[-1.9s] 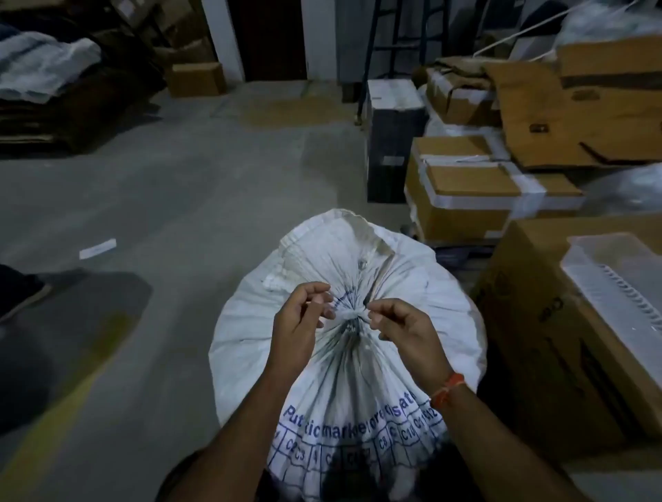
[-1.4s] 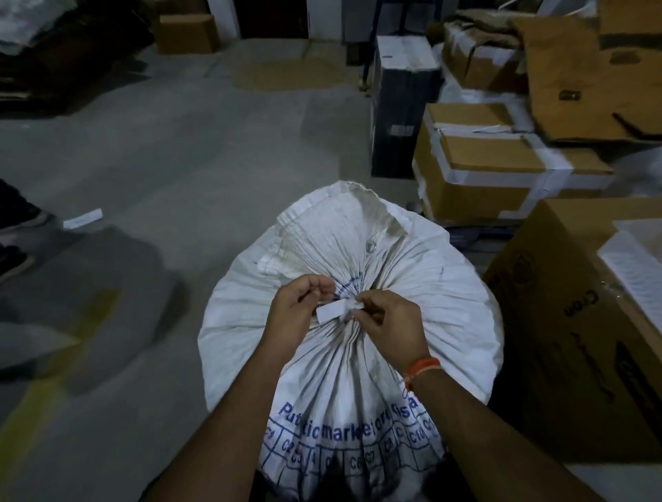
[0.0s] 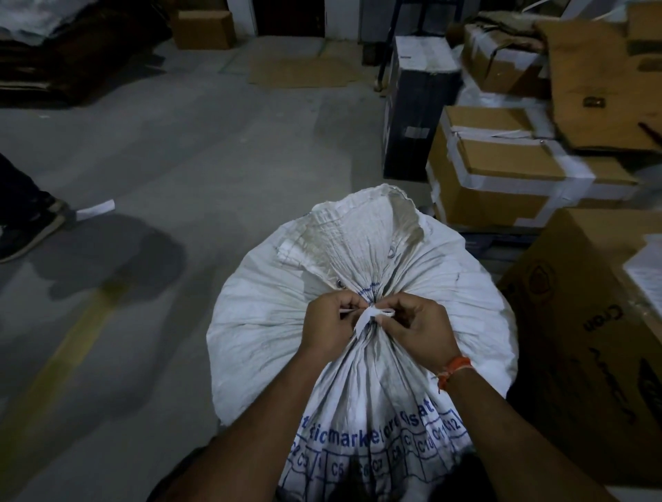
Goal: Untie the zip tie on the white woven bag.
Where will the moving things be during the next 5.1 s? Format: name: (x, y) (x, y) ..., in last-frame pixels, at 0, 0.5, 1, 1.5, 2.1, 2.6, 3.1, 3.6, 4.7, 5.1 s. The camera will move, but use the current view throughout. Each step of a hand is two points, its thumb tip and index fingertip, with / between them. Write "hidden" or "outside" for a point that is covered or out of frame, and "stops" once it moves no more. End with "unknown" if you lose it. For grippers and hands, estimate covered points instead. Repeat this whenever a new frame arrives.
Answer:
left hand: (362, 313)/(367, 311) (357, 313)/(363, 313) (357, 314)/(364, 313) (358, 314)/(363, 312) (354, 312)/(358, 309) (360, 296)/(366, 306) (355, 316)/(362, 310) (361, 318)/(365, 313) (362, 313)/(368, 309) (362, 312)/(366, 308)
right hand: (379, 316)/(377, 308) (378, 316)/(377, 309) (379, 316)/(378, 309) (378, 315)/(377, 309) (377, 316)/(377, 309) (376, 314)/(380, 310) (404, 335)/(405, 336) (389, 316)/(388, 317) (382, 316)/(384, 320) (384, 320)/(386, 323)

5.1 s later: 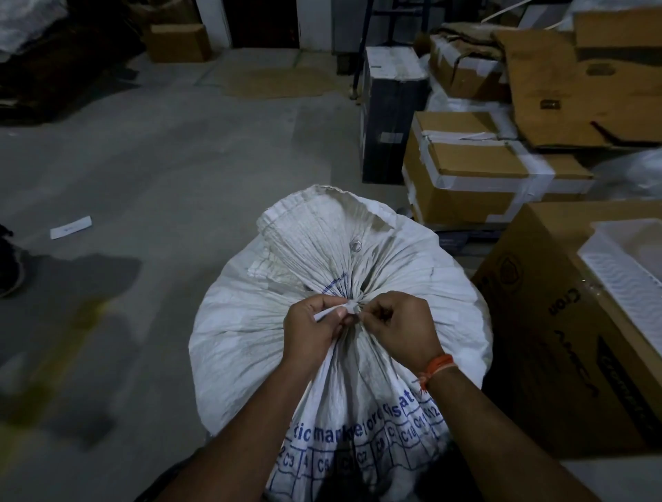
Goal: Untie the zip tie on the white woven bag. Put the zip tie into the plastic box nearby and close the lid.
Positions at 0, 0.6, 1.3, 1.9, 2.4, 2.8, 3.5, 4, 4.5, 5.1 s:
white zip tie: (352, 306) (352, 306) (356, 313) (376, 314) (411, 292) (501, 270) (646, 232) outside outside outside
left hand: (342, 310)/(346, 307) (344, 306)/(347, 303) (343, 300)/(352, 301) (342, 315)/(346, 315) (368, 282)/(373, 275) (430, 270)/(446, 258) (497, 252)/(510, 252) (611, 267)/(618, 263) outside outside
right hand: (363, 316)/(365, 319) (368, 312)/(372, 313) (365, 313)/(357, 306) (408, 295)/(410, 302) (444, 281)/(444, 291) (522, 281)/(526, 295) outside outside outside outside

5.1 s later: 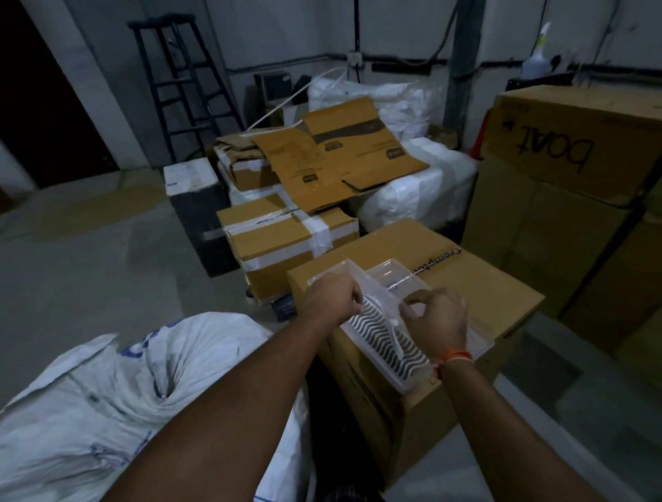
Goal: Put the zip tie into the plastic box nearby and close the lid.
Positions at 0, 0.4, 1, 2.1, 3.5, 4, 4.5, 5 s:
clear plastic lid: (419, 300) (424, 311) (430, 274) (372, 317) (375, 320) (374, 319) (374, 322) (367, 335)
clear plastic box: (374, 329) (374, 329) (374, 329) (374, 329) (376, 332) (373, 324) (370, 322) (374, 306)
left hand: (365, 308)/(359, 302) (378, 286)/(375, 288) (380, 247)/(369, 242) (343, 296)/(335, 280) (322, 275)/(327, 267) (349, 307)/(342, 295) (379, 346)/(371, 332) (328, 359)/(321, 343)
right hand: (401, 304)/(405, 301) (462, 343)/(471, 338) (479, 308)/(479, 295) (412, 357)/(423, 346) (372, 290)/(368, 278) (413, 321)/(406, 310) (435, 344)/(426, 335) (384, 348)/(379, 331)

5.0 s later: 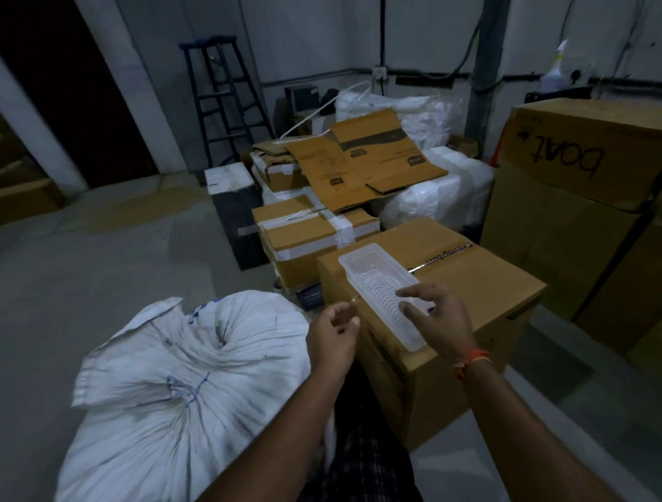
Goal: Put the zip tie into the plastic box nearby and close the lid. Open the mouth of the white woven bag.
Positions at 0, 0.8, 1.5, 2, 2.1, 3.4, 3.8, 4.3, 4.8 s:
white woven bag: (202, 398) (202, 398) (198, 401) (193, 402) (196, 405) (209, 439) (206, 429) (210, 431) (220, 413)
clear plastic lid: (388, 293) (423, 275) stops
left hand: (356, 315)/(350, 303) (175, 359)/(172, 349) (112, 344)/(108, 335) (91, 341)/(82, 337) (92, 341)/(88, 338) (156, 458)/(125, 440) (156, 425)/(123, 403) (137, 457)/(106, 433) (132, 393)/(125, 383)
right hand: (401, 306)/(398, 293) (195, 355)/(186, 348) (134, 308)/(135, 301) (136, 320)/(147, 334) (143, 328)/(154, 335) (273, 384)/(262, 359) (255, 368)/(247, 356) (188, 341)/(179, 339) (251, 323)/(223, 300)

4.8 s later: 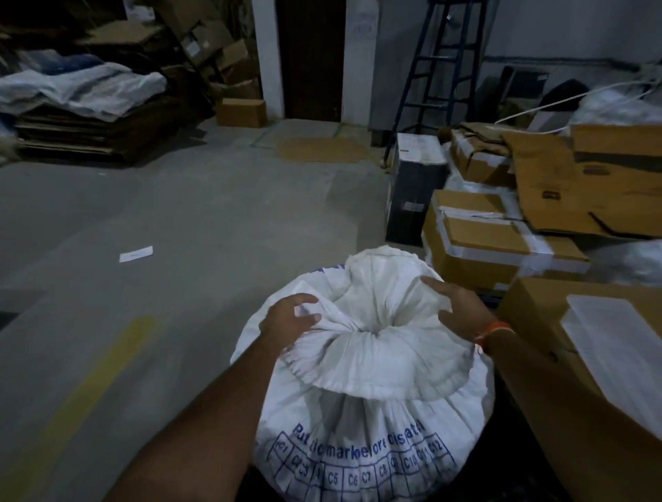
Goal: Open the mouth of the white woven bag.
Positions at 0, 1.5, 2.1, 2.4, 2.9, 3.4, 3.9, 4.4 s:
white woven bag: (364, 373) (366, 390) (360, 398) (361, 382) (371, 364) (370, 362) (362, 382) (372, 381)
left hand: (323, 319)/(318, 306) (289, 463)/(319, 431) (331, 442)/(349, 420) (306, 303)/(318, 294) (325, 271)/(330, 271) (305, 278)/(305, 268) (295, 353)/(295, 346) (250, 371)/(253, 363)
right hand: (443, 315)/(423, 278) (398, 457)/(371, 421) (367, 434)/(357, 427) (435, 310)/(428, 306) (441, 286)/(436, 281) (444, 300)/(446, 290) (454, 375)/(451, 355) (495, 378)/(493, 354)

